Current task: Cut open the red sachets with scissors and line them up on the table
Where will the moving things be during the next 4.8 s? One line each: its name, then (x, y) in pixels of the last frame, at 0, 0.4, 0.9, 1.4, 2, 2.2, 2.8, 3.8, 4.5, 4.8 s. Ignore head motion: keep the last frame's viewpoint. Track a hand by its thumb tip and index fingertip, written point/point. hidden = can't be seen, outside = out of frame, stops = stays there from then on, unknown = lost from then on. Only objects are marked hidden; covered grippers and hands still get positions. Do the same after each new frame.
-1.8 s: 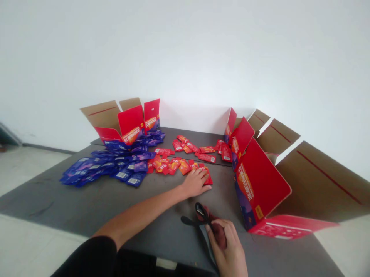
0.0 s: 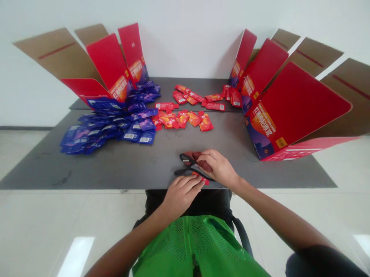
brown and grey cloth with black trim: (195, 165) (192, 170) (193, 166) (192, 168) (191, 166) (198, 149) (200, 147) (241, 152) (233, 153) (191, 174)
red sachet: (202, 178) (206, 165) (206, 166) (206, 164) (205, 165) (204, 169) (204, 168) (199, 166) (203, 169) (202, 161)
left hand: (199, 189)/(204, 184) (199, 189)/(204, 184) (199, 189)/(204, 183) (200, 188)/(204, 184) (199, 188)/(204, 184) (199, 189)/(204, 183) (199, 189)/(205, 183) (191, 175)/(191, 164) (200, 193)/(204, 182) (199, 193)/(205, 187)
right hand: (200, 163)/(197, 159) (198, 166)/(194, 162) (196, 164)/(193, 161) (197, 167)/(193, 163) (195, 166)/(192, 163) (201, 148)/(199, 145) (203, 147)/(201, 144) (242, 151)/(246, 149) (231, 151)/(235, 148) (198, 173)/(194, 170)

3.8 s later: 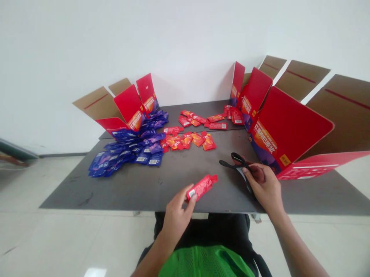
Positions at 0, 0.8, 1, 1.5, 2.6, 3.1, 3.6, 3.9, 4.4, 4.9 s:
brown and grey cloth with black trim: (244, 171) (234, 173) (193, 196) (192, 186) (197, 164) (196, 173) (221, 155) (222, 161) (230, 170) (223, 169)
red sachet: (201, 188) (205, 190) (205, 182) (208, 203) (205, 192) (204, 193) (206, 191) (206, 195) (226, 116) (240, 114)
left hand: (194, 198)/(193, 185) (204, 218)/(207, 205) (204, 218)/(210, 211) (203, 216)/(209, 209) (203, 215)/(208, 209) (203, 215)/(209, 209) (201, 209)/(210, 201) (196, 209)/(205, 202) (225, 116)/(224, 118) (236, 119)/(243, 116)
right hand: (245, 170)/(250, 168) (232, 171)/(236, 168) (200, 195)/(196, 191) (198, 185)/(194, 182) (198, 167)/(196, 164) (198, 172)/(195, 170) (222, 155)/(222, 152) (223, 160)/(223, 157) (231, 168)/(231, 165) (227, 174)/(227, 169)

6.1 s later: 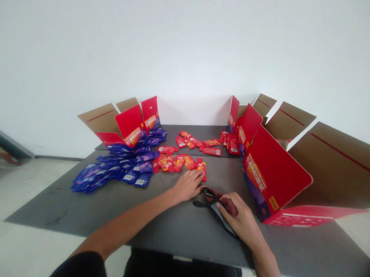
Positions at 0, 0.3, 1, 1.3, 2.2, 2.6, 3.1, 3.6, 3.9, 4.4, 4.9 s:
brown and grey cloth with black trim: (219, 205) (226, 207) (173, 225) (188, 196) (180, 204) (175, 208) (196, 181) (228, 204) (229, 204) (229, 204) (218, 203)
red sachet: (201, 170) (195, 198) (192, 207) (187, 221) (186, 224) (184, 228) (189, 217) (190, 219) (186, 227) (181, 215) (182, 219)
left hand: (205, 188)/(206, 176) (196, 228)/(199, 209) (178, 259)/(186, 247) (178, 259)/(185, 247) (178, 257)/(185, 246) (177, 256)/(185, 248) (184, 258)/(186, 244) (191, 264)/(189, 230) (179, 249)/(183, 238) (169, 219)/(160, 235) (169, 246)/(170, 235)
right hand: (220, 204)/(221, 202) (224, 203)/(227, 201) (178, 224)/(175, 219) (188, 198)/(186, 194) (183, 205)/(180, 202) (178, 208)/(174, 205) (197, 182)/(196, 180) (228, 202)/(233, 199) (229, 202)/(234, 199) (228, 203)/(233, 199) (217, 202)/(221, 198)

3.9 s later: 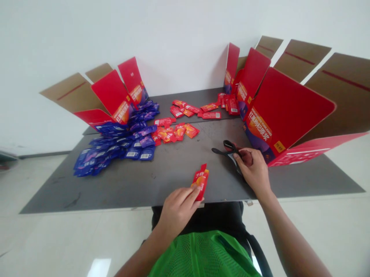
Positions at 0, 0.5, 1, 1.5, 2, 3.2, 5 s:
brown and grey cloth with black trim: (236, 157) (235, 157) (227, 158) (190, 163) (183, 177) (176, 182) (213, 154)
red sachet: (200, 182) (192, 175) (194, 178) (192, 181) (193, 190) (195, 173) (235, 109)
left hand: (199, 198)/(200, 190) (183, 180)/(177, 193) (188, 199)/(187, 191) (192, 206)/(194, 195) (192, 204)/(194, 197) (192, 204)/(193, 199) (234, 104)/(232, 105)
right hand: (236, 155)/(240, 152) (235, 156)/(239, 153) (226, 156)/(229, 153) (194, 163)/(192, 160) (185, 176)/(180, 173) (182, 177)/(176, 175) (213, 149)/(210, 141)

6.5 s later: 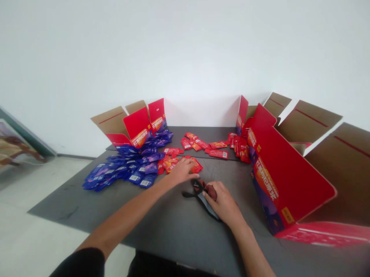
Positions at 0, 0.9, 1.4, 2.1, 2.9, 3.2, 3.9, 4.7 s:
brown and grey cloth with black trim: (205, 195) (218, 206) (216, 195) (194, 193) (180, 212) (186, 203) (171, 223) (178, 214)
red sachet: (195, 166) (196, 202) (193, 222) (192, 225) (188, 234) (189, 231) (194, 218) (188, 235)
left hand: (199, 175)/(198, 166) (190, 218)/(199, 213) (182, 263)/(188, 245) (182, 261)/(187, 247) (181, 265)/(187, 247) (182, 266)/(187, 247) (181, 264)/(187, 248) (181, 262)/(187, 247)
right hand: (206, 192)/(205, 189) (212, 203)/(216, 200) (210, 191)/(216, 188) (195, 196)/(194, 193) (185, 215)/(182, 210) (188, 205)/(186, 200) (178, 221)/(173, 216) (179, 214)/(176, 210)

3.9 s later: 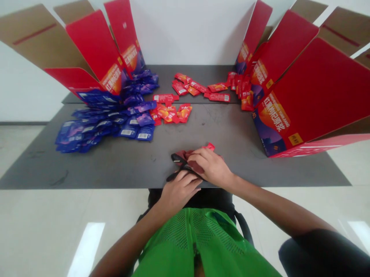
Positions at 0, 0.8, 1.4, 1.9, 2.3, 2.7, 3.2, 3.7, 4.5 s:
brown and grey cloth with black trim: (188, 165) (192, 157) (194, 148) (213, 127) (234, 128) (234, 131) (236, 129) (199, 144) (200, 134)
red sachet: (203, 158) (201, 170) (201, 168) (205, 162) (206, 158) (204, 158) (203, 157) (200, 162) (202, 159)
left hand: (199, 188)/(203, 179) (200, 187)/(204, 178) (199, 188)/(203, 178) (205, 192)/(204, 178) (210, 172)/(207, 160) (195, 158)/(198, 147) (204, 189)/(205, 174) (203, 189)/(205, 178) (203, 188)/(206, 178)
right hand: (194, 162)/(189, 159) (193, 156)/(189, 154) (198, 149)/(194, 145) (217, 128)/(215, 126) (234, 126)/(236, 124) (234, 128)/(236, 125) (232, 127)/(235, 124) (203, 142)/(200, 141) (200, 136)/(197, 133)

